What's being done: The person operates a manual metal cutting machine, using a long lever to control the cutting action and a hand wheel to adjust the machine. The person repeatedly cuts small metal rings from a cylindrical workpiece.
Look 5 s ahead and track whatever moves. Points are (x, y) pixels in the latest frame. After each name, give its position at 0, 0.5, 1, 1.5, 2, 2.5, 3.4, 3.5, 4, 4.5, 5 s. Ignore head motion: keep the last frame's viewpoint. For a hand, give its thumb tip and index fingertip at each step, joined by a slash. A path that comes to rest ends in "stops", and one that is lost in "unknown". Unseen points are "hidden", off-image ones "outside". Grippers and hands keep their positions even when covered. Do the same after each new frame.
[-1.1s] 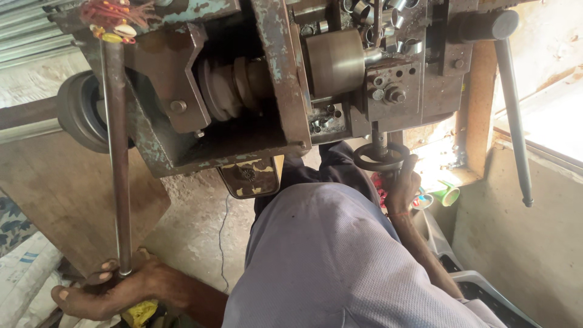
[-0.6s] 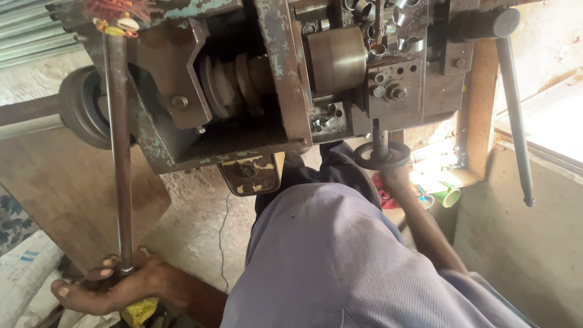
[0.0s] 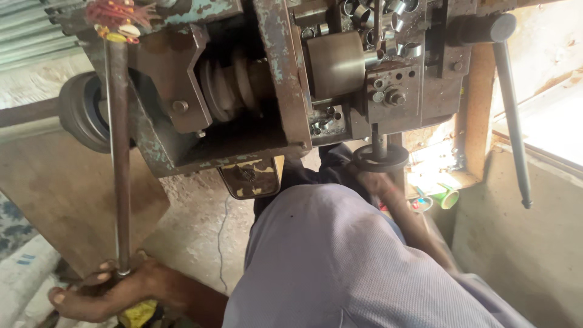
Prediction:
left hand: (57, 297)/(60, 273) (54, 291)/(86, 279) (56, 291)/(73, 275) (56, 291)/(81, 277) (55, 297)/(54, 275) (62, 293)/(56, 275) (58, 291)/(60, 276) (56, 293)/(58, 275) (53, 295)/(62, 276) (66, 288)/(48, 277) (67, 289)/(54, 276)
right hand: (356, 167)/(362, 160) (373, 165)/(368, 173) (416, 155)/(388, 164) (383, 186)/(382, 184) (346, 170)/(348, 165) (386, 162)/(373, 174) (387, 168)/(382, 170) (386, 172)/(377, 175) (351, 168)/(354, 161) (381, 161)/(371, 179) (402, 160)/(387, 156)

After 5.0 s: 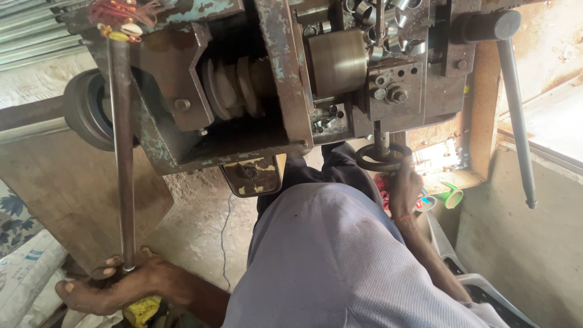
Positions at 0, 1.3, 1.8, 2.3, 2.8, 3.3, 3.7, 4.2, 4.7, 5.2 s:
left hand: (73, 289)/(60, 276) (66, 294)/(61, 277) (64, 291)/(65, 270) (65, 294)/(58, 277) (93, 293)/(92, 277) (64, 292)/(61, 275) (61, 294)/(77, 277) (64, 290)/(57, 277) (67, 290)/(85, 278) (58, 291)/(66, 273)
right hand: (404, 159)/(389, 156) (366, 155)/(369, 148) (416, 154)/(390, 152) (369, 156)/(368, 157) (383, 172)/(371, 157) (384, 157)/(380, 152) (408, 158)/(383, 165) (386, 162)/(387, 158) (356, 179)/(359, 185) (365, 171)/(366, 162)

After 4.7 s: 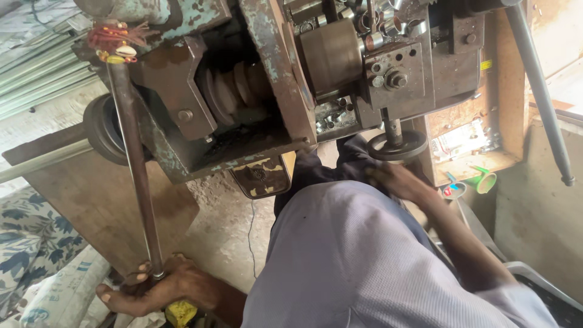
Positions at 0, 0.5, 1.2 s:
left hand: (102, 294)/(118, 282) (94, 295)/(101, 278) (98, 298)/(98, 281)
right hand: (370, 171)/(375, 178) (379, 163)/(380, 153) (426, 145)/(398, 159)

